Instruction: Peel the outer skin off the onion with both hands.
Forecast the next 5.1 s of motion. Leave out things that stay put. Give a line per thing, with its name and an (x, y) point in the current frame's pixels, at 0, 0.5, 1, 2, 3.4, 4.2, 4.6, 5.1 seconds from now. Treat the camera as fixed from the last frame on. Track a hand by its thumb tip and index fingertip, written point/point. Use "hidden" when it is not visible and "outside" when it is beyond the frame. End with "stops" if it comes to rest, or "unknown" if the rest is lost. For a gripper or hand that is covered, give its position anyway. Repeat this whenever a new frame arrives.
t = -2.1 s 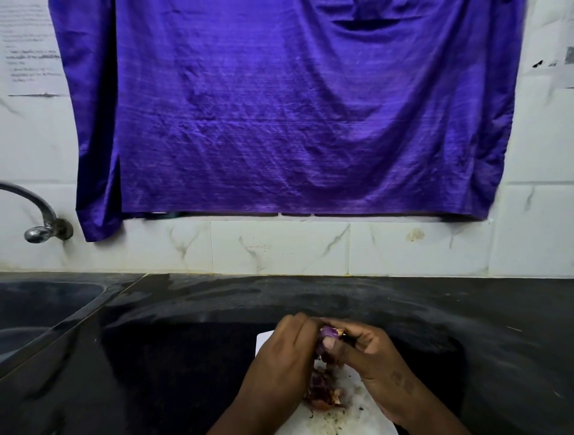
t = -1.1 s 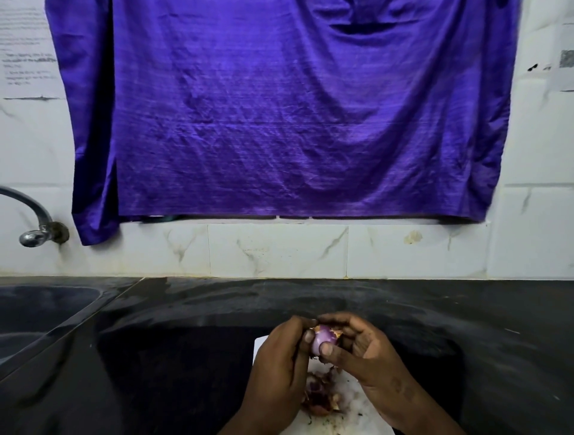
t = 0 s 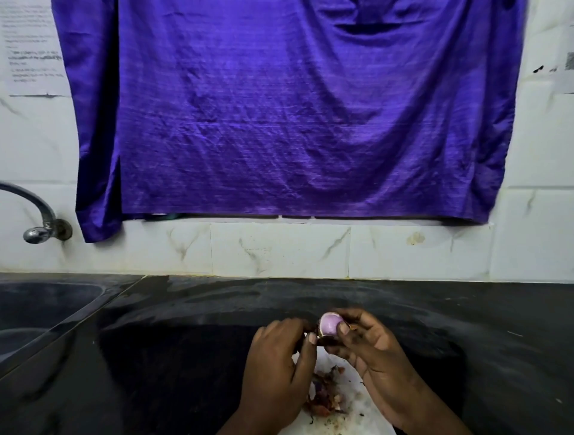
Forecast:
small purple onion: (330, 325) (330, 334) (330, 341) (330, 337) (329, 334) (326, 338) stops
left hand: (309, 335)/(314, 346) (316, 334)/(323, 334) (316, 343)/(319, 345) (316, 339)/(319, 346) (319, 341)/(321, 330) (318, 336)/(321, 348) (315, 346)/(320, 351) (299, 331)/(298, 345)
right hand: (335, 327)/(330, 317) (324, 351)/(326, 322) (320, 364)/(325, 329) (324, 360)/(326, 322) (324, 360)/(327, 321) (321, 362)/(324, 327) (323, 360)/(323, 326) (326, 356)/(321, 319)

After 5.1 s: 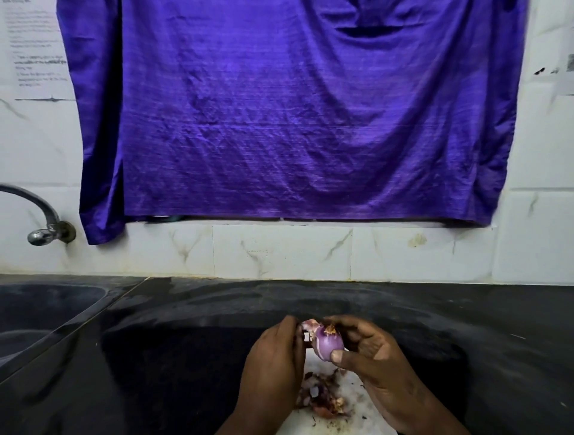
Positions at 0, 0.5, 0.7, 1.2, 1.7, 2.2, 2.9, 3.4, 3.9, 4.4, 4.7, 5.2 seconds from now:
small purple onion: (328, 343) (346, 328) (353, 322) (339, 333) (336, 345) (344, 330) (347, 322) (333, 333) (335, 335) (332, 341) stops
left hand: (301, 333)/(300, 347) (299, 336)/(294, 351) (315, 347)/(297, 368) (337, 362)/(333, 324) (334, 361)/(324, 350) (339, 353)/(326, 361) (324, 367)/(323, 347) (330, 344)/(328, 331) (325, 335)/(325, 334) (318, 349)/(319, 347) (322, 341)/(325, 337) (327, 343)/(330, 333)
right hand: (328, 358)/(323, 322) (354, 354)/(339, 317) (357, 334)/(347, 308) (342, 337)/(333, 320) (341, 344)/(328, 331) (354, 326)/(345, 324) (359, 326)/(351, 315) (345, 345)/(337, 314) (337, 346)/(332, 321) (324, 354)/(334, 332) (325, 357)/(337, 326) (326, 362)/(333, 329)

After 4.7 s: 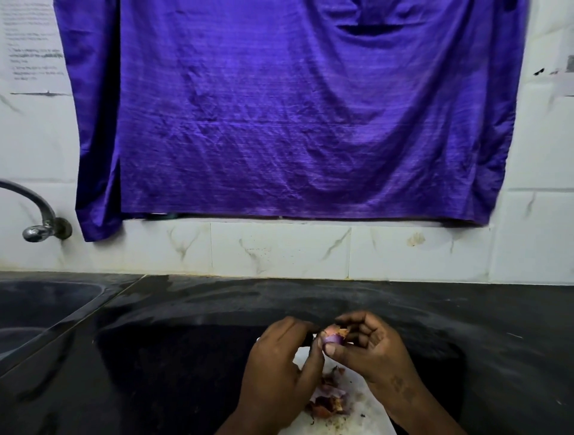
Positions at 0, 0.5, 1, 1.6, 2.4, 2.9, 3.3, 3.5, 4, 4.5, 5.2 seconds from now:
small purple onion: (334, 337) (333, 339) (331, 343) (329, 344) (328, 345) (338, 329) (342, 329) (336, 331) (332, 336) (330, 334) (342, 323)
left hand: (321, 340)/(324, 335) (326, 341)/(329, 331) (319, 344)/(317, 344) (319, 345)/(315, 347) (315, 348)/(310, 351) (303, 338)/(300, 346) (313, 336)/(306, 354) (324, 335)/(325, 335) (319, 343)/(316, 352) (314, 337)/(307, 349) (334, 347)/(329, 314)
right hand: (324, 355)/(336, 325) (325, 360)/(332, 328) (322, 364)/(326, 327) (322, 364)/(325, 326) (319, 361)/(324, 332) (332, 350)/(339, 313) (343, 347)/(343, 311) (332, 349)/(336, 317) (324, 358)/(327, 319) (327, 354)/(330, 317) (354, 332)/(338, 310)

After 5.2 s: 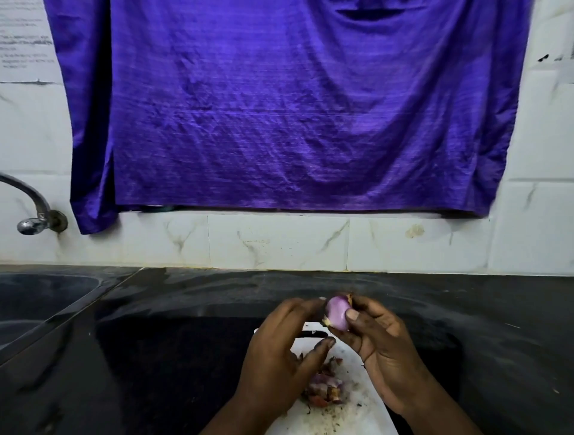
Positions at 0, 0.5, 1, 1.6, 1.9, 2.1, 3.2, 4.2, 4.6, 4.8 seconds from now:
small purple onion: (338, 313) (338, 321) (356, 313) (336, 325) (349, 315) (340, 319) (339, 315) (330, 333) stops
left hand: (331, 338)/(326, 304) (325, 328)/(321, 327) (311, 324)/(315, 330) (320, 328)/(323, 327) (309, 324)/(311, 327) (332, 336)/(326, 308) (319, 347)/(319, 333) (314, 322)/(316, 332) (311, 328)/(313, 332) (312, 327)/(314, 332)
right hand: (350, 322)/(335, 301) (345, 321)/(336, 317) (363, 303)/(350, 307) (340, 317)/(332, 320) (363, 311)/(342, 312) (354, 315)/(337, 313) (332, 325)/(335, 298) (326, 320)/(310, 323) (321, 328)/(311, 327) (321, 331)/(313, 324)

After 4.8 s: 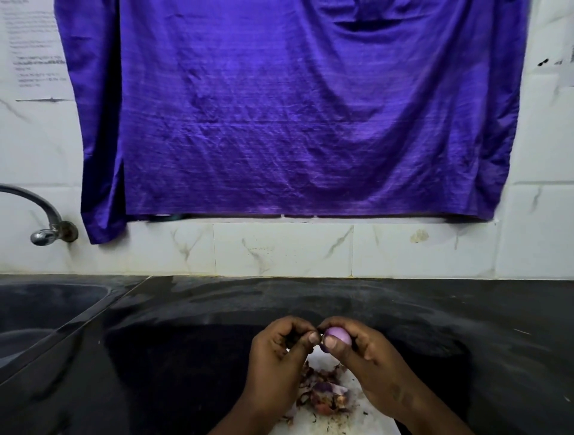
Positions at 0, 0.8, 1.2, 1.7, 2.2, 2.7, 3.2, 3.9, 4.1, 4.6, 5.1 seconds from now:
small purple onion: (336, 339) (334, 355) (334, 376) (357, 356) (345, 364) (346, 368) (338, 356) (338, 370) (348, 374) (350, 366) (344, 368)
left hand: (316, 335)/(318, 340) (311, 336)/(313, 364) (311, 355)/(300, 393) (311, 358)/(312, 383) (322, 363)/(317, 366) (317, 366)/(317, 369) (311, 348)/(311, 345) (294, 335)/(295, 354) (309, 345)/(327, 329) (314, 378)/(324, 350) (322, 357)/(328, 355)
right hand: (325, 338)/(317, 331) (316, 385)/(324, 334) (321, 398)/(325, 353) (333, 391)/(353, 340) (320, 391)/(340, 343) (334, 383)/(337, 348) (328, 354)/(326, 335) (337, 374)/(333, 342) (344, 375)/(339, 343) (337, 374)/(336, 349) (341, 365)/(336, 348)

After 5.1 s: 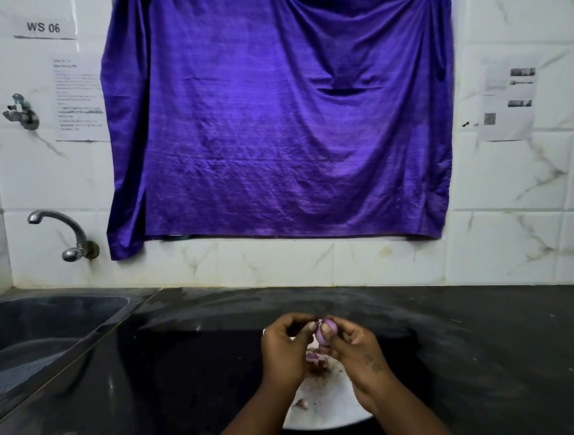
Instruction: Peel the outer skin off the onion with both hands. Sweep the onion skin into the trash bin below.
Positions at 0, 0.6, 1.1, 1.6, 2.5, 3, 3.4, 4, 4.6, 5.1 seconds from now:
small purple onion: (326, 331) (323, 321) (334, 333) (337, 334) (328, 334) (338, 321) (312, 321) (311, 328) (320, 332) (332, 326)
pile of onion skins: (317, 363) (317, 363) (317, 363) (317, 363) (317, 363) (317, 363) (315, 338) (317, 348) (321, 360) (332, 359)
left hand: (312, 326)/(315, 322) (302, 321)/(306, 321) (290, 324)/(289, 323) (323, 324)/(321, 329) (333, 345)/(324, 317) (290, 317)/(286, 323) (294, 305)/(319, 320) (301, 315)/(326, 329) (339, 401)/(305, 335) (324, 335)/(307, 316)
right hand: (323, 329)/(320, 320) (315, 323)/(316, 311) (333, 333)/(331, 318) (329, 341)/(334, 325) (329, 324)/(331, 328) (338, 307)/(334, 323) (313, 303)/(306, 314) (313, 312)/(305, 325) (324, 315)/(313, 326) (336, 313)/(321, 327)

